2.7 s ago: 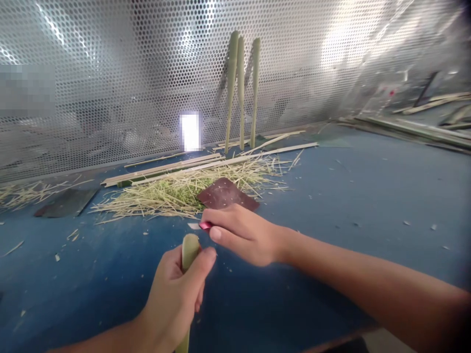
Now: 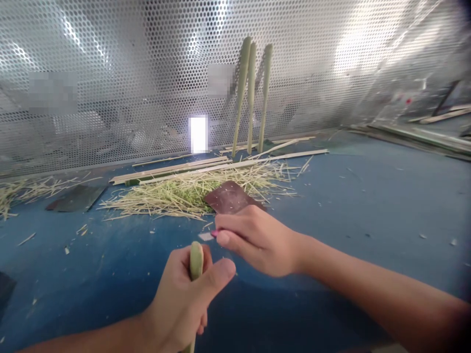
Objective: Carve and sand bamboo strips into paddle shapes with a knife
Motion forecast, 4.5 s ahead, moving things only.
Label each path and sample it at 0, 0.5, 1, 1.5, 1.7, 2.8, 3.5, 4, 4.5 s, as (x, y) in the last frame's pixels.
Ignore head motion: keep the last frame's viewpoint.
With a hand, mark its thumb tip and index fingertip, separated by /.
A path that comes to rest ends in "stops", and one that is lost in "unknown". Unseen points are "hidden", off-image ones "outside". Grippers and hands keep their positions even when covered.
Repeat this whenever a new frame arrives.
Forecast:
pale green bamboo strip: (194, 289) (200, 275) (201, 279) (204, 277) (203, 282) (198, 290) (202, 291) (199, 274) (203, 274)
small pink-handled knife: (212, 235) (212, 250) (209, 235) (214, 258) (213, 262) (214, 235) (214, 246) (210, 251) (214, 204)
left hand: (230, 251)/(204, 279) (232, 249)/(205, 293) (230, 252)/(204, 295) (239, 255)/(212, 298) (236, 255)/(208, 300) (219, 269)/(213, 271) (211, 244)/(209, 267) (215, 246)/(209, 278) (221, 250)/(204, 290)
right hand: (215, 234)/(233, 244) (215, 250)/(239, 262) (213, 236)/(236, 254) (219, 258)/(244, 265) (220, 260)/(244, 270) (217, 235)/(237, 246) (218, 246)/(238, 256) (214, 253)/(234, 261) (217, 206)/(234, 227)

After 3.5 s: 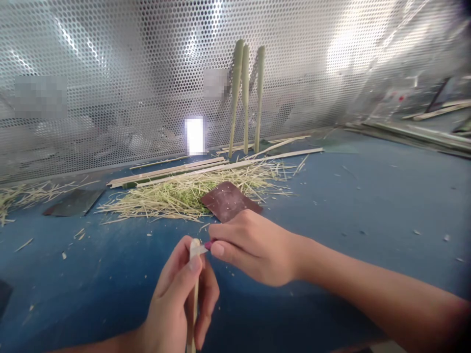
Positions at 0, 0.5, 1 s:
pale green bamboo strip: (194, 292) (192, 275) (195, 276)
small pink-handled knife: (207, 247) (202, 252) (207, 206)
left hand: (202, 245)/(202, 268) (207, 247)/(203, 279) (213, 251)/(198, 291)
right hand: (209, 247)/(230, 257) (206, 254)/(227, 261) (210, 207)/(228, 228)

